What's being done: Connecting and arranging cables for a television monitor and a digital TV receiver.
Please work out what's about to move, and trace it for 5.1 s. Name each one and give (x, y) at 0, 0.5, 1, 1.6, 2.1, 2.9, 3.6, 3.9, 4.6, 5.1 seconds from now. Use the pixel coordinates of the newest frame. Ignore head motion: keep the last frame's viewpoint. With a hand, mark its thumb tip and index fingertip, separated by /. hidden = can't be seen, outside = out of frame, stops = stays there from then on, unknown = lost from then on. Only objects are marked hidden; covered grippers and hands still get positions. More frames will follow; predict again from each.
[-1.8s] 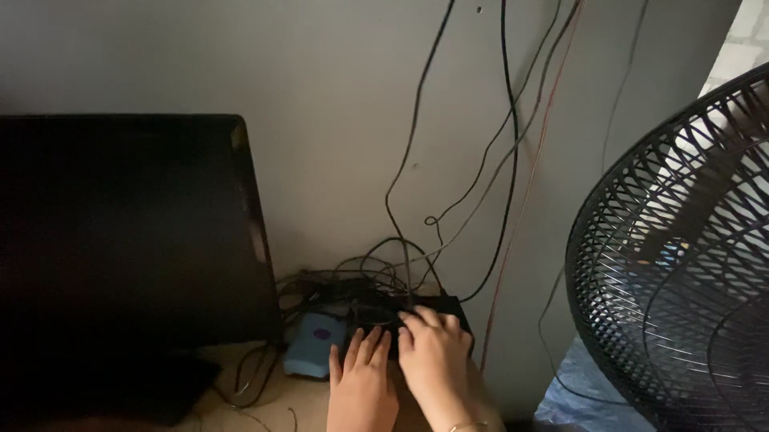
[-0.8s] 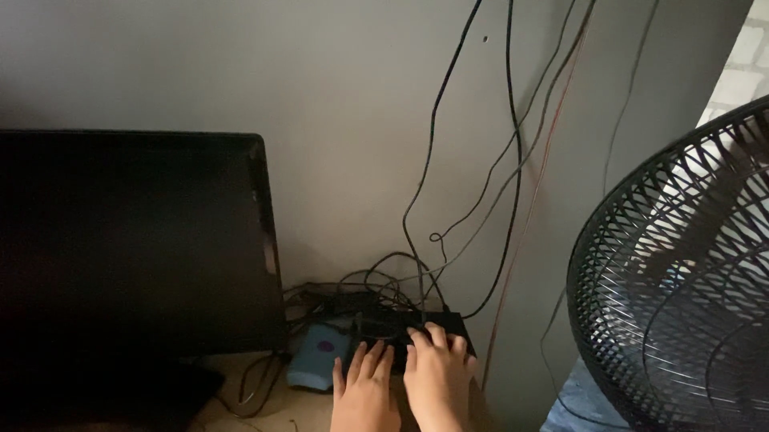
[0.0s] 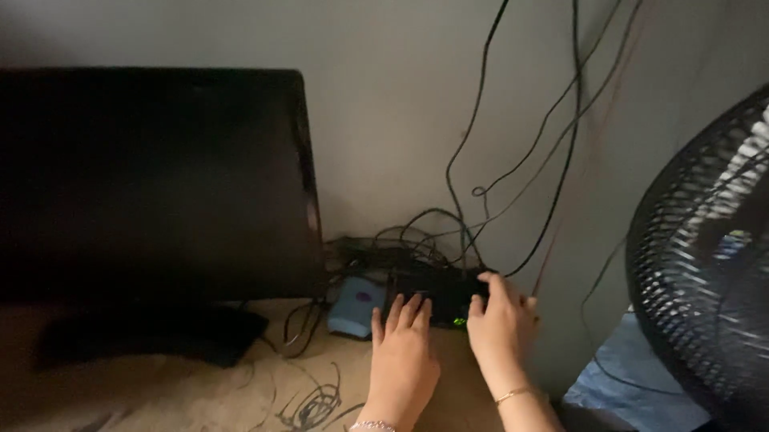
small black cloth: (487, 298) (487, 303) (491, 305) (488, 306) (477, 310) (476, 312) (478, 309) (483, 310) (472, 313) (467, 313)
right hand: (475, 298)/(481, 283) (471, 297)/(477, 290) (473, 300)/(479, 293) (476, 301)/(482, 295) (465, 305)/(470, 299) (464, 307)/(470, 304) (464, 305)/(471, 301) (467, 307)/(473, 304) (458, 312)/(465, 307) (454, 310)/(462, 307)

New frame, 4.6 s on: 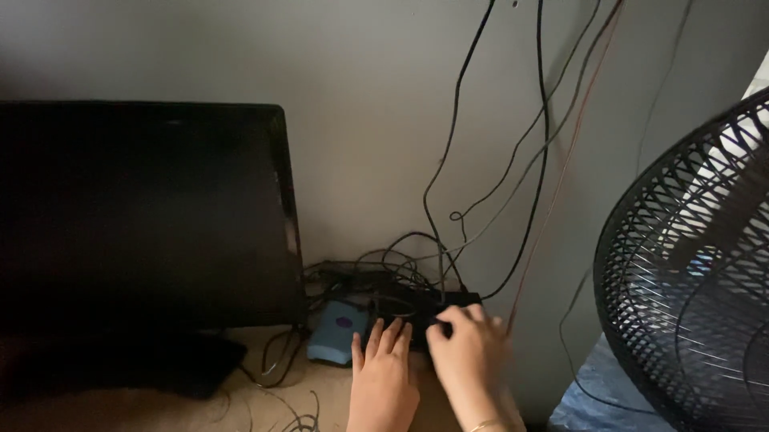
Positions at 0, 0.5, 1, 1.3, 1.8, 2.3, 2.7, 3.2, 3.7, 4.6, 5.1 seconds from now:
small black cloth: (449, 329) (444, 328) (450, 329) (462, 325) (460, 320) (463, 324) (445, 326) (444, 325) (455, 321) (427, 328) (449, 329)
left hand: (402, 371)/(403, 321) (402, 368)/(402, 321) (404, 370)/(404, 320) (404, 369)/(403, 321) (405, 369)/(404, 320) (406, 372)/(405, 321) (406, 369)/(403, 322) (401, 368)/(401, 323) (401, 370)/(400, 322) (391, 372)/(390, 330) (389, 365)/(392, 332)
right hand: (436, 327)/(443, 322) (431, 325)/(440, 323) (438, 324)/(443, 318) (447, 321)/(453, 311) (445, 321)/(454, 307) (450, 320)/(457, 310) (432, 323)/(439, 312) (431, 322)/(438, 315) (443, 320)/(451, 311) (419, 336)/(423, 320) (438, 334)/(439, 319)

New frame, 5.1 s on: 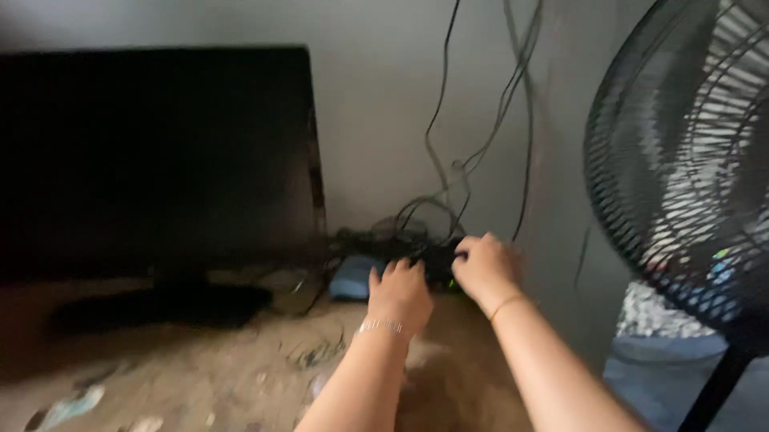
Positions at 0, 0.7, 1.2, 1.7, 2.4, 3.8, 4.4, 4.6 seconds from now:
small black cloth: (467, 258) (431, 269) (438, 266) (452, 261) (443, 265) (440, 263) (440, 261) (471, 256)
right hand: (459, 261)/(457, 253) (424, 272)/(423, 263) (443, 269)/(440, 261) (455, 267)/(451, 256) (446, 264)/(438, 258) (440, 264)/(437, 255) (435, 263)/(433, 253) (460, 256)/(459, 249)

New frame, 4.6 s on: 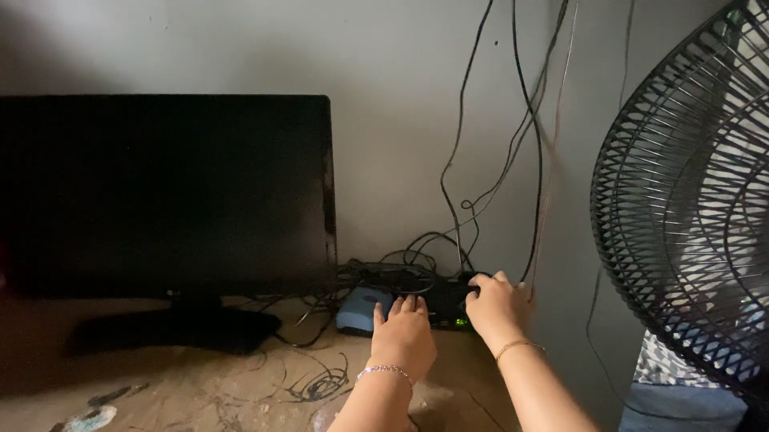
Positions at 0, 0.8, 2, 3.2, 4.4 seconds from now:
small black cloth: (479, 293) (446, 298) (467, 293) (462, 295) (453, 295)
right hand: (468, 293)/(467, 285) (438, 303)/(438, 288) (457, 299)/(452, 290) (460, 295)/(459, 285) (450, 303)/(444, 293)

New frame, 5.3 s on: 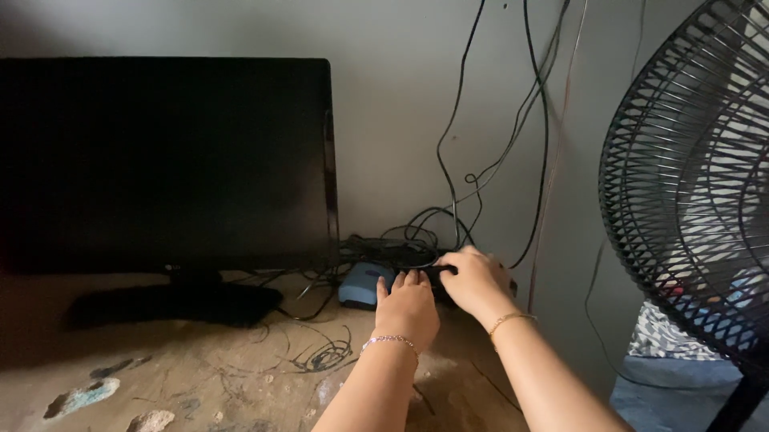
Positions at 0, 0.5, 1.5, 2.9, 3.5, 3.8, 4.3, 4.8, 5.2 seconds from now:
small black cloth: (451, 271) (448, 273) (472, 270) (385, 286) (372, 283) (373, 284) (366, 282) (363, 289) (361, 288)
left hand: (423, 304)/(418, 271) (421, 306)/(419, 274) (422, 308)/(418, 272) (334, 320)/(345, 302) (334, 326)/(348, 291) (335, 324)/(346, 300) stops
right hand: (452, 273)/(446, 265) (453, 272)/(446, 267) (476, 269)/(467, 266) (383, 285)/(374, 274) (374, 278)/(364, 271) (376, 277)/(367, 272) (378, 278)/(371, 280) (365, 282)/(355, 276) (362, 285)/(353, 277)

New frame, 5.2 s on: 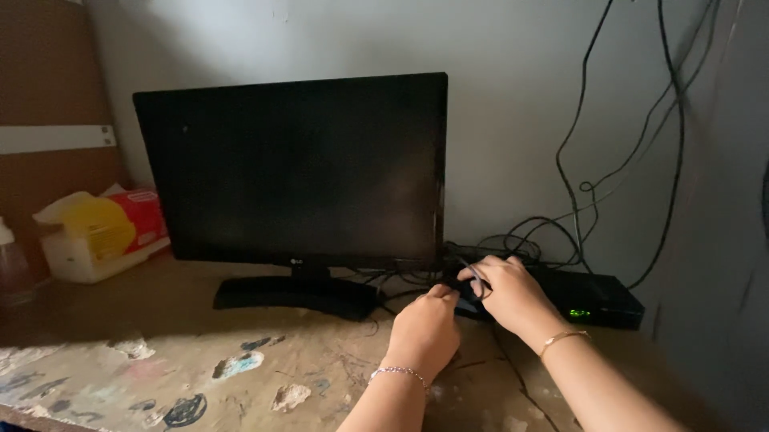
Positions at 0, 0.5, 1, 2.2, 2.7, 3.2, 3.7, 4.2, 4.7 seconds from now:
small black cloth: (472, 287) (470, 283) (476, 291) (474, 290) (561, 263) (555, 298) (579, 305) (486, 356) (432, 354)
left hand: (445, 319)/(454, 300) (443, 321)/(455, 302) (442, 322)/(454, 298) (442, 326)/(452, 303) (440, 323)/(449, 298) (433, 316)/(445, 293) (425, 320)/(441, 293) (336, 379)/(344, 360) (287, 372)/(280, 350)
right hand: (474, 284)/(464, 276) (480, 281)/(469, 276) (485, 284)/(473, 283) (481, 286)/(475, 289) (564, 255)/(552, 250) (547, 277)/(531, 273) (573, 283)/(559, 281) (497, 355)/(486, 343) (430, 348)/(422, 340)

